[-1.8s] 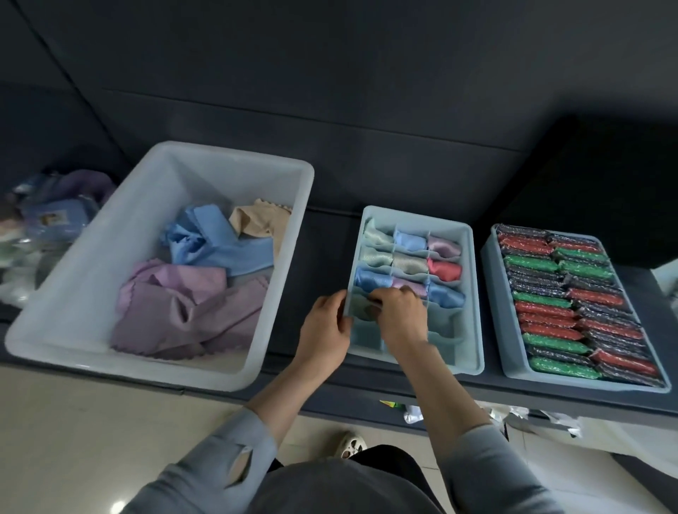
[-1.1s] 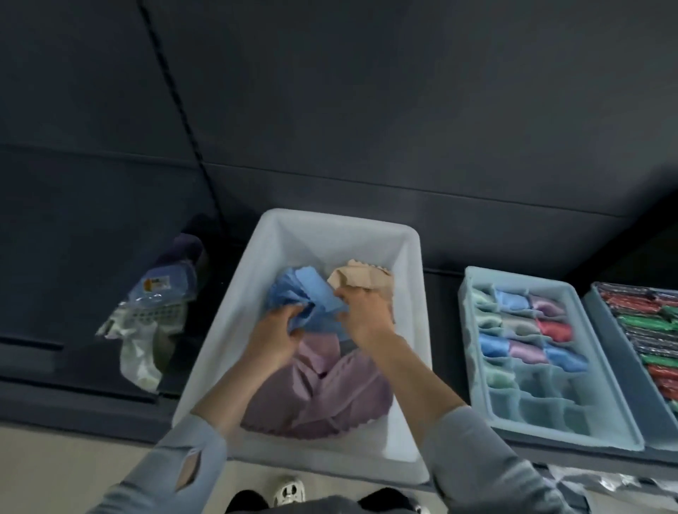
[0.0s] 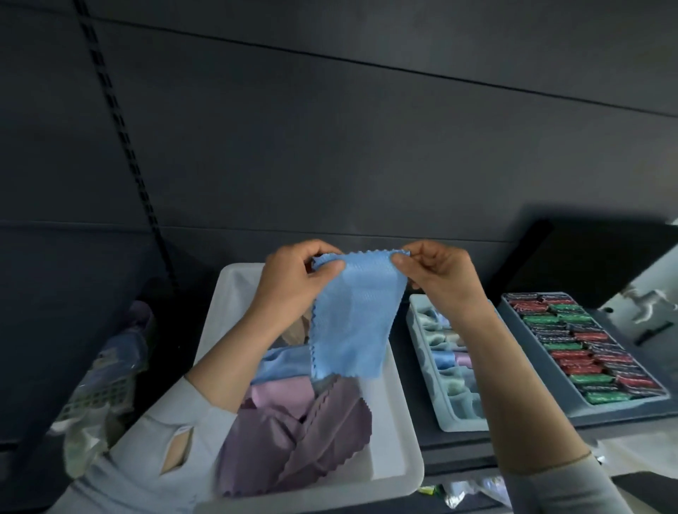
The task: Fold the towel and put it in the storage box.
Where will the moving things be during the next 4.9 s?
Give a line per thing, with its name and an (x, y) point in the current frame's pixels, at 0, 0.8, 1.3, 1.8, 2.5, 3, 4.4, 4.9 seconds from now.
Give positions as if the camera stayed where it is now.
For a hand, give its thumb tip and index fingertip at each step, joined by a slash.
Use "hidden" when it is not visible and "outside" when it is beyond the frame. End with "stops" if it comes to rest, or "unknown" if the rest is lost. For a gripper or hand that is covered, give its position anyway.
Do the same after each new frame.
blue textured cloth: (356, 313) (364, 299) (369, 307) (382, 310) (369, 305) (387, 297) (379, 328) (378, 327)
left hand: (338, 264)/(342, 260) (352, 250)/(364, 236) (370, 284)/(371, 272) (360, 290)/(369, 280) (353, 270)/(378, 249) (370, 283)/(378, 282) (368, 298)/(375, 303) (354, 316)/(375, 299)
right hand: (393, 257)/(395, 263) (376, 258)/(385, 248) (400, 246)/(379, 259) (389, 292)/(381, 290) (394, 274)/(381, 274) (396, 265)/(397, 264) (397, 312)/(382, 314) (387, 322)/(378, 305)

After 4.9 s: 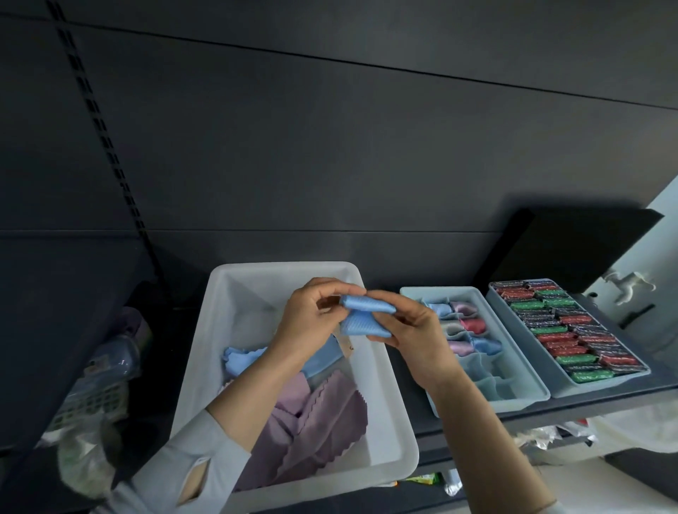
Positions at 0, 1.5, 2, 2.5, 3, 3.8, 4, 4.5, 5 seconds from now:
blue textured cloth: (367, 316) (467, 367) stops
blue scalloped cloth: (318, 357) (318, 357) (318, 357) (271, 357) (303, 314) (352, 297) (358, 297) (360, 304) (364, 313)
left hand: (344, 308)/(363, 290) (449, 390)/(452, 375) (444, 364)/(447, 347) (263, 394)/(253, 378) (306, 303)/(311, 308) (322, 257)/(311, 232) (328, 270)/(321, 243) (342, 282)/(330, 250) (336, 288)/(330, 283)
right hand: (376, 312)/(366, 296) (470, 370)/(458, 353) (458, 344)/(451, 334) (287, 360)/(271, 344) (319, 307)/(315, 309) (371, 250)/(368, 244) (370, 250)/(365, 247) (374, 247)/(370, 249) (383, 262)/(377, 251)

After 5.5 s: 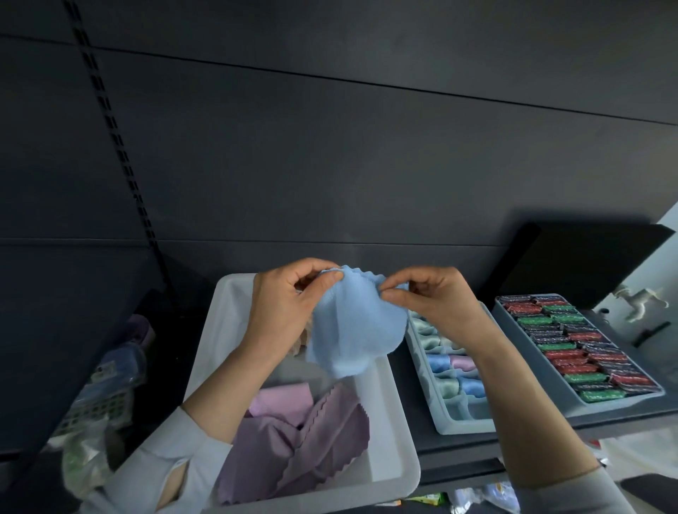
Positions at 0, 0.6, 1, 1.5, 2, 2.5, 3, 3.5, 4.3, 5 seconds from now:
blue scalloped cloth: (355, 320) (351, 317) (337, 316) (353, 303) (329, 313) (346, 283) (342, 289) (342, 318) (450, 364) (536, 380)
left hand: (337, 273)/(342, 269) (318, 268)/(327, 264) (338, 278)/(352, 266) (317, 281)/(341, 339) (330, 292)/(336, 286) (334, 278)/(348, 267) (335, 281)/(339, 265) (334, 302)/(343, 302) (412, 362)/(413, 344) (471, 392)/(474, 379)
right hand: (381, 295)/(380, 286) (383, 287)/(384, 282) (350, 286)/(358, 265) (360, 269)/(369, 264) (344, 372)/(340, 360) (360, 264)/(365, 265) (353, 281)/(342, 276) (378, 312)/(342, 307) (447, 365)/(425, 350) (521, 381)/(503, 367)

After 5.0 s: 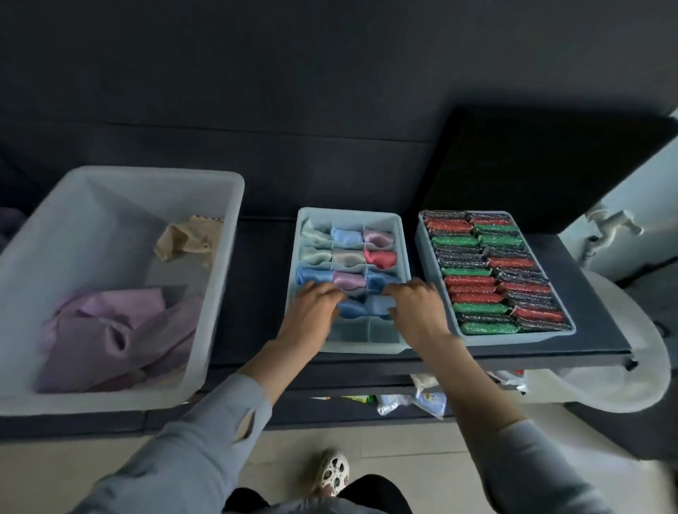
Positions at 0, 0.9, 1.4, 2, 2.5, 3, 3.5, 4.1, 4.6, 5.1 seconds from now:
blue scalloped cloth: (380, 305) (349, 307) (328, 309) stops
pink cloth: (117, 304) (117, 304) (119, 305) (87, 250) (32, 208) (24, 224) (17, 181) (31, 191) outside outside
left hand: (334, 312)/(344, 299) (269, 280)/(275, 267) (88, 312)/(97, 291) (62, 201)/(130, 232) (52, 202)/(51, 161) (29, 156)/(40, 172) outside outside outside outside
right hand: (400, 305)/(386, 288) (337, 287)/(330, 281) (149, 302)/(164, 300) (85, 234)/(99, 226) (78, 180)/(82, 141) (107, 181)/(65, 126) (158, 205)/(141, 208) (135, 123)/(138, 135) (17, 183)/outside outside

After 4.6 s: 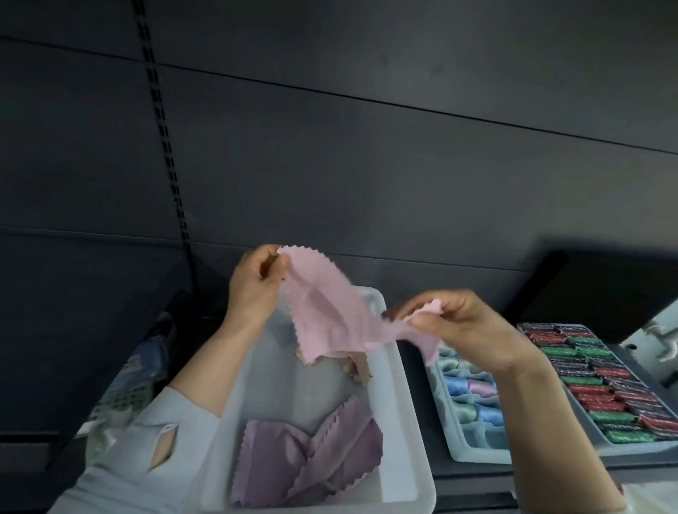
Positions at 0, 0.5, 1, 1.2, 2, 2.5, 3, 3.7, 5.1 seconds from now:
pink cloth: (339, 311) (346, 347) (358, 354) (362, 341) (341, 413) (329, 401) (334, 358) (358, 317) (369, 331)
left hand: (282, 258)/(292, 257) (355, 282)/(363, 283) (357, 295)/(361, 280) (332, 272)/(342, 263) (328, 353)/(330, 344) (316, 424)/(327, 405) (325, 303)/(299, 331) (364, 279)/(369, 270) (352, 303)/(363, 314)
right hand: (407, 320)/(394, 322) (356, 298)/(360, 286) (357, 298)/(368, 296) (377, 277)/(393, 287) (364, 381)/(358, 375) (329, 405)/(331, 407) (372, 331)/(372, 332) (376, 259)/(367, 289) (394, 313)/(380, 311)

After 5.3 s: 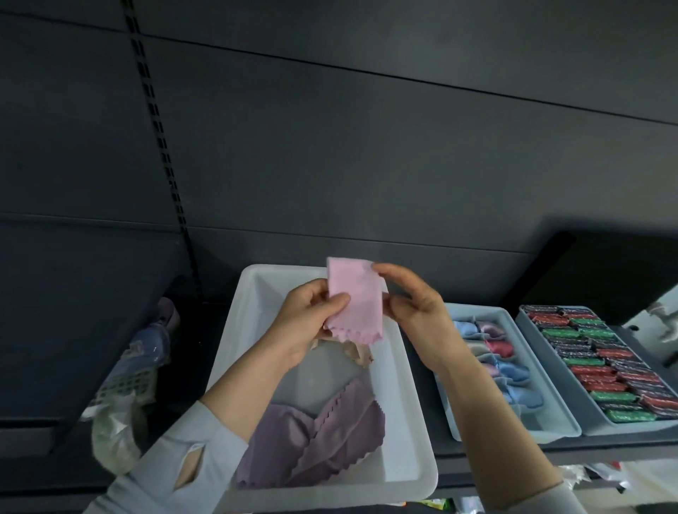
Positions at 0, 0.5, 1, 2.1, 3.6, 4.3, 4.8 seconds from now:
pink cloth: (355, 300) (351, 298) (354, 300) (513, 381) (476, 419) stops
beige cloth: (352, 349) (352, 349) (352, 349) (352, 349) (352, 349) (331, 314) (354, 289)
left hand: (346, 298)/(349, 295) (344, 316)/(351, 295) (375, 320)/(377, 293) (482, 385)/(477, 360) (444, 379)/(438, 349) (286, 344)/(289, 321) (350, 264)/(357, 248)
right hand: (389, 306)/(371, 275) (370, 306)/(368, 314) (364, 311)/(382, 301) (519, 391)/(516, 379) (466, 350)/(459, 349) (320, 319)/(326, 320) (368, 246)/(363, 230)

